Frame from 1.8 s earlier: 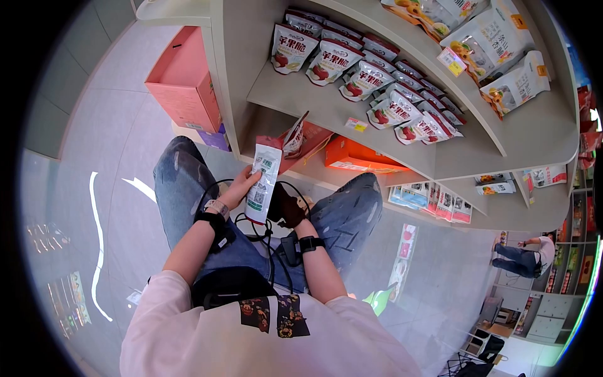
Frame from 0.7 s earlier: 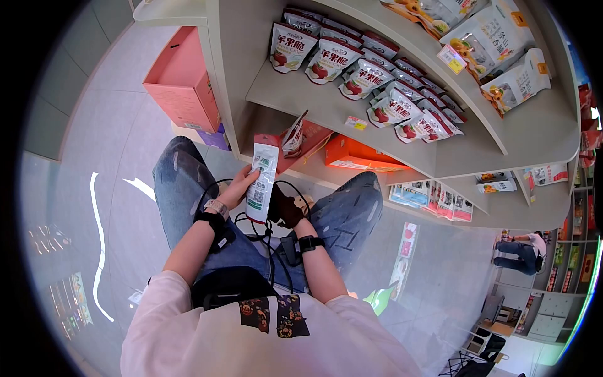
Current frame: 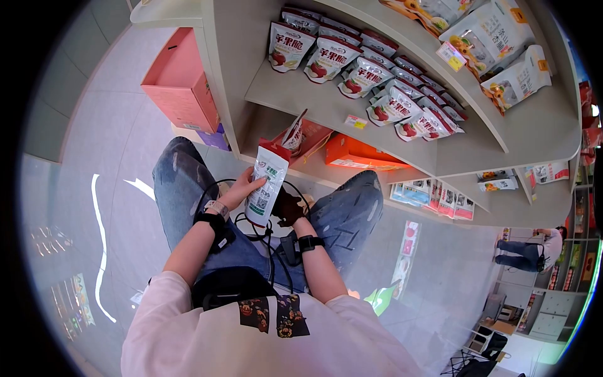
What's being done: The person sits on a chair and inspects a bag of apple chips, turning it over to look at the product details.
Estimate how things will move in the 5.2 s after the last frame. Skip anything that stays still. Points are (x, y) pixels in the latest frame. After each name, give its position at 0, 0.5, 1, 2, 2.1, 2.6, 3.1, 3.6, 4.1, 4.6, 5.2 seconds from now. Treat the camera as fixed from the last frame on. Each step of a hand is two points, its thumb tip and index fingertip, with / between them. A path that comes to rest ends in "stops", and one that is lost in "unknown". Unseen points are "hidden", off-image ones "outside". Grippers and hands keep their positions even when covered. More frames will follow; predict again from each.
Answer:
right hand: (271, 202)/(272, 188) (271, 202)/(271, 194) (271, 211)/(272, 202) (273, 214)/(271, 191) (273, 209)/(273, 179) (273, 201)/(273, 181) (277, 201)/(276, 190) (276, 200)/(275, 189) stops

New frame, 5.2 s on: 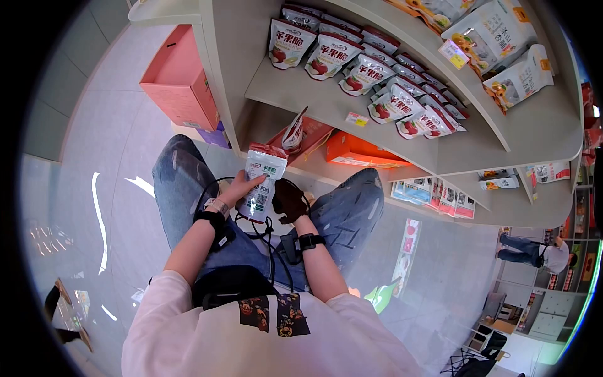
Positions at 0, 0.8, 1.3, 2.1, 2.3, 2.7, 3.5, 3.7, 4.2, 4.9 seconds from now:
right hand: (277, 195)/(277, 189) (273, 188)/(273, 175) (271, 209)/(279, 173) (271, 217)/(274, 178) (271, 214)/(279, 173) (281, 195)/(284, 169) (272, 209)/(282, 172) (271, 210)/(281, 172) (280, 198)/(283, 169) (276, 201)/(284, 170)

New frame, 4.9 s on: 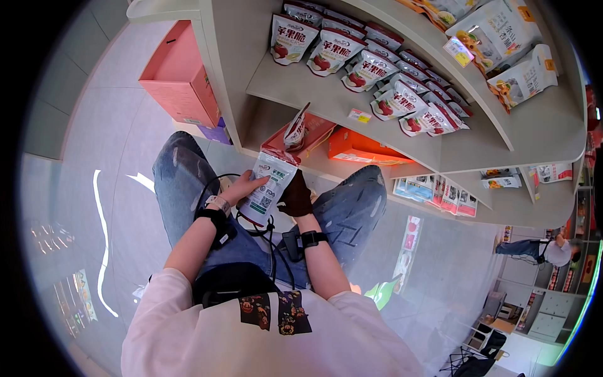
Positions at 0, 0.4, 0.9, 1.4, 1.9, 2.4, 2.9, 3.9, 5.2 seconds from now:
white and red apple chips bag: (269, 186) (269, 186) (269, 185) (270, 184) (269, 185) (270, 186) (270, 186) (269, 183) (261, 161)
left hand: (268, 179)/(257, 175) (268, 180)/(258, 176) (269, 179)/(259, 175) (269, 179)/(258, 174) (268, 179)/(258, 175) (269, 180)/(259, 175) (269, 180)/(258, 176) (268, 177)/(259, 173) (255, 155)/(253, 151)
right hand: (278, 198)/(286, 167) (276, 198)/(285, 168) (277, 194)/(286, 166) (281, 189)/(288, 164) (274, 210)/(282, 169) (280, 199)/(289, 165) (275, 207)/(288, 167) (298, 171)/(282, 174) (265, 191)/(264, 174)

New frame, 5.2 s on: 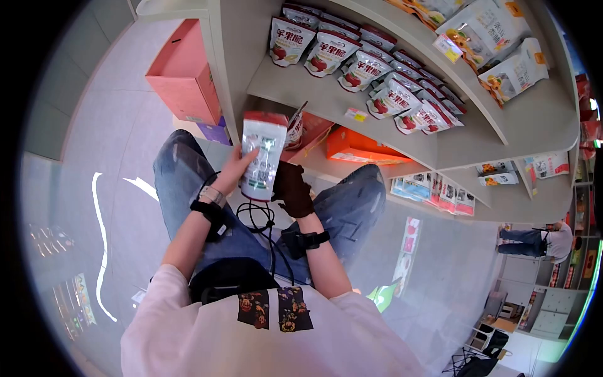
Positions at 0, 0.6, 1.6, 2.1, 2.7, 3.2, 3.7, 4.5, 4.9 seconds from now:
white and red apple chips bag: (262, 156) (247, 140) (261, 152) (268, 164) (253, 174) (266, 164) (283, 136) (285, 139) (287, 140)
left hand: (255, 150)/(254, 147) (223, 185)/(239, 146) (211, 163)/(213, 129) (227, 163)/(224, 124) (241, 183)/(234, 142) (262, 160)/(246, 120) (281, 142)/(266, 112) (285, 149)/(264, 118) (284, 96)/(280, 70)
right hand: (265, 183)/(265, 167) (245, 236)/(238, 213) (253, 221)/(279, 177) (250, 201)/(262, 169) (258, 184)/(262, 167) (312, 170)/(317, 165) (351, 177)/(357, 172) (322, 169)/(328, 156) (328, 175)/(333, 164)

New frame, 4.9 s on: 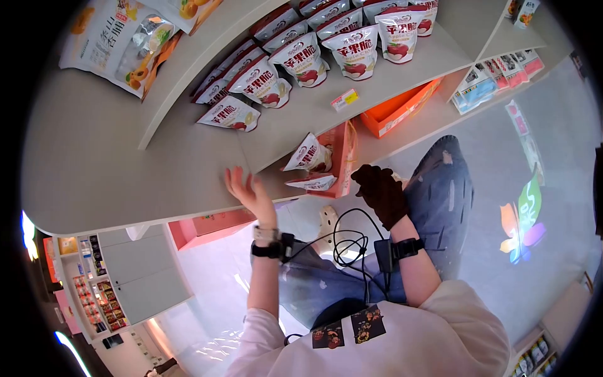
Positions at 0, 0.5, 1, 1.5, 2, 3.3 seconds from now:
white and red apple chips bag: (231, 115) (237, 116) (229, 183) (273, 308) (254, 296) (264, 271)
left hand: (258, 177)/(231, 169) (222, 114)/(216, 104) (209, 209)/(209, 194) (242, 332)/(220, 321) (232, 336)/(211, 312) (276, 305)/(282, 291)
right hand: (367, 189)/(362, 176) (382, 179)/(380, 166) (359, 207)/(358, 188) (303, 287)/(293, 276) (305, 280)/(304, 271) (298, 303)/(286, 293)

